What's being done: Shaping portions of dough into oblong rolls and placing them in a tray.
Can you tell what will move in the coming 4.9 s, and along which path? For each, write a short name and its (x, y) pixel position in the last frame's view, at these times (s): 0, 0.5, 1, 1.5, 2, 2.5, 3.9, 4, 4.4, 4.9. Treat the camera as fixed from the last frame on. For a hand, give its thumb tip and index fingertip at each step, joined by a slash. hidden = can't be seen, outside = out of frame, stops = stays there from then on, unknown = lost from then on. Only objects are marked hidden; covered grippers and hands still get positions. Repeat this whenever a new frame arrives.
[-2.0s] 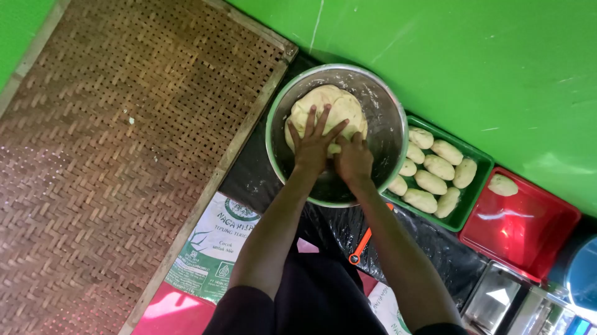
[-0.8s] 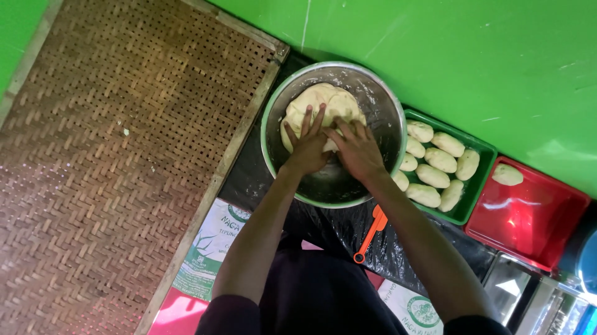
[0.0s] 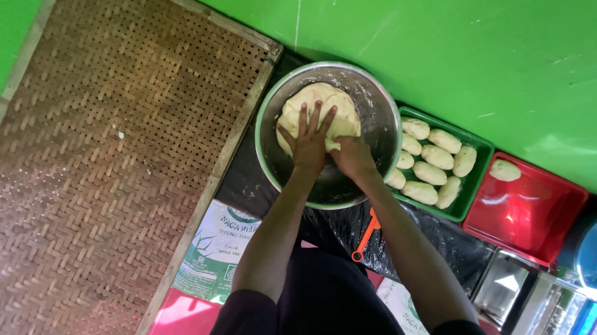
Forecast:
small pale dough portion: (336, 144) (340, 146) (341, 146) (338, 147) (342, 155) (348, 151) (356, 178) (367, 175) (376, 171) (377, 185)
left hand: (326, 144)/(333, 109) (324, 137)/(335, 110) (329, 143)/(340, 112) (330, 146)/(345, 124) (322, 144)/(345, 121) (327, 149)/(345, 120) (341, 153)/(357, 124) (331, 144)/(364, 123) (355, 137)/(369, 134) (365, 159)/(375, 130)
right hand: (333, 150)/(333, 141) (337, 142)/(350, 146) (332, 146)/(357, 137) (333, 151)/(343, 144) (340, 166)/(341, 160) (349, 155)/(355, 145) (354, 172)/(353, 160) (365, 168)/(362, 148) (407, 168)/(381, 147) (378, 182)/(385, 164)

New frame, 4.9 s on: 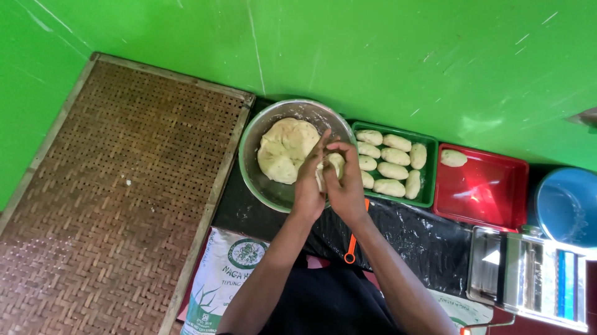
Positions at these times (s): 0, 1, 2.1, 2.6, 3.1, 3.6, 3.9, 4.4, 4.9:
small pale dough portion: (331, 169) (314, 176) hidden hidden (320, 175) (315, 177) (327, 175) (318, 181) (311, 180)
left hand: (319, 153)/(324, 132) (316, 164)/(316, 160) (296, 185)/(310, 165) (297, 153)/(292, 129) (310, 166)/(307, 143) (301, 164)/(309, 145) (310, 170)/(313, 136) (298, 155)/(322, 138) (290, 142)/(298, 117)
right hand: (328, 164)/(329, 148) (346, 151)/(339, 134) (303, 194)/(294, 139) (309, 174)/(309, 126) (330, 142)/(328, 111) (327, 188)/(316, 132) (348, 133)/(335, 98) (334, 177)/(325, 122) (340, 164)/(324, 125)

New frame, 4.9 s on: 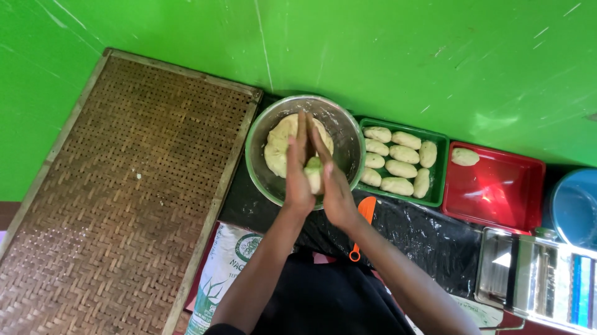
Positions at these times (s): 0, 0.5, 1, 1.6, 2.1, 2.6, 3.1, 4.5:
small pale dough portion: (314, 175) (323, 177) (334, 176) (323, 166) (326, 167) (323, 168) (328, 170) (319, 173)
left hand: (293, 136)/(302, 112) (309, 152)/(321, 113) (324, 162)/(341, 131) (323, 152)/(330, 144) (323, 155)/(329, 135) (310, 148)/(319, 136) (322, 159)/(328, 137) (273, 133)/(309, 96)
right hand: (343, 158)/(329, 119) (365, 152)/(340, 103) (375, 130)/(363, 84) (326, 168)/(334, 137) (333, 163)/(326, 151) (334, 166)/(321, 157) (332, 150)/(323, 127) (336, 205)/(314, 142)

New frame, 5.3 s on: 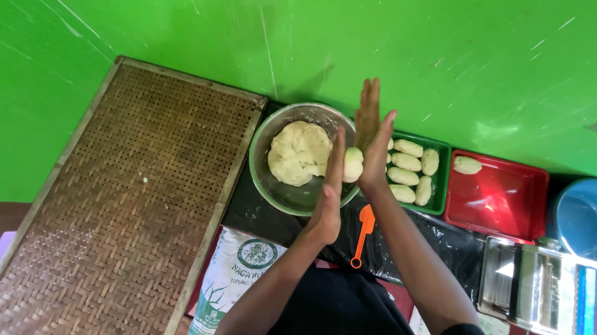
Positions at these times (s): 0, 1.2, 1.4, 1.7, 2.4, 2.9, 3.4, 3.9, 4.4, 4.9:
small pale dough portion: (352, 165) (345, 158) (310, 166) (328, 157) (310, 155) (323, 172) (298, 171) (301, 171) (307, 172) (325, 166)
left hand: (322, 188)/(339, 129) (315, 180)/(330, 130) (268, 133)/(301, 97) (285, 155)/(327, 117) (268, 145)/(311, 132) (310, 159)/(317, 146) (257, 133)/(283, 105) (257, 135)/(281, 109) (269, 138)/(299, 115) (299, 150)/(320, 136)
right hand: (394, 114)/(377, 78) (396, 111)/(380, 81) (347, 159)/(333, 146) (370, 130)/(349, 90) (406, 102)/(372, 78) (341, 121)/(327, 100) (314, 174)/(303, 131) (315, 179)/(310, 125) (320, 178)/(315, 135) (375, 120)/(364, 99)

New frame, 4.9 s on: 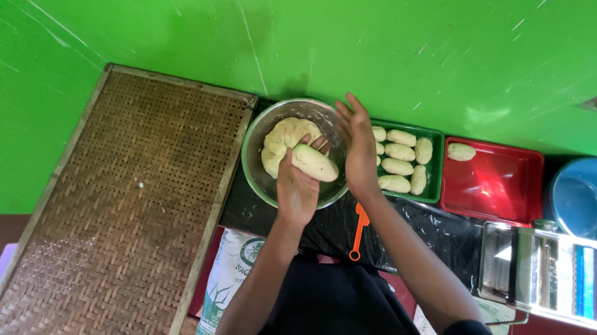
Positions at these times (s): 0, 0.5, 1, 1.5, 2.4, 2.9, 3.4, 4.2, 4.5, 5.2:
small pale dough portion: (314, 163) (318, 160) (388, 179) (454, 179) stops
left hand: (287, 149)/(308, 133) (308, 156)/(308, 146) (375, 180)/(366, 173) (369, 226)/(370, 228) (382, 234)/(384, 234) (380, 236)/(383, 236) (378, 235)/(380, 236) (355, 220)/(361, 228) (308, 193)/(311, 189) (295, 168)/(309, 143)
right hand: (361, 114)/(350, 93) (323, 181)/(317, 147) (390, 193)/(391, 169) (454, 190)/(455, 174) (437, 187)/(468, 169) (443, 185)/(474, 173) (455, 185)/(480, 176) (379, 187)/(375, 174) (323, 182)/(318, 164) (298, 167)/(323, 148)

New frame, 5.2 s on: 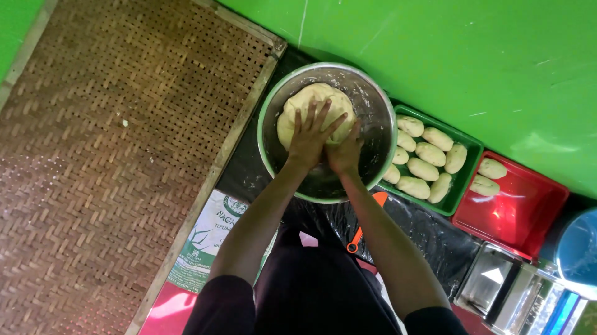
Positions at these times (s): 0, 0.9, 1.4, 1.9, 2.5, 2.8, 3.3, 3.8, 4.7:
left hand: (321, 137)/(347, 115) (329, 137)/(347, 112) (328, 138)/(349, 115) (330, 135)/(351, 114) (334, 141)/(349, 115) (338, 132)/(354, 119) (336, 136)/(352, 121) (336, 133)/(352, 123) (334, 143)/(350, 121)
right hand: (324, 137)/(356, 120) (336, 158)/(338, 146) (334, 154)/(337, 127) (337, 149)/(343, 140) (330, 143)/(342, 145) (334, 142)/(348, 132) (336, 144)/(339, 136) (339, 159)/(336, 153) (334, 142)/(348, 141)

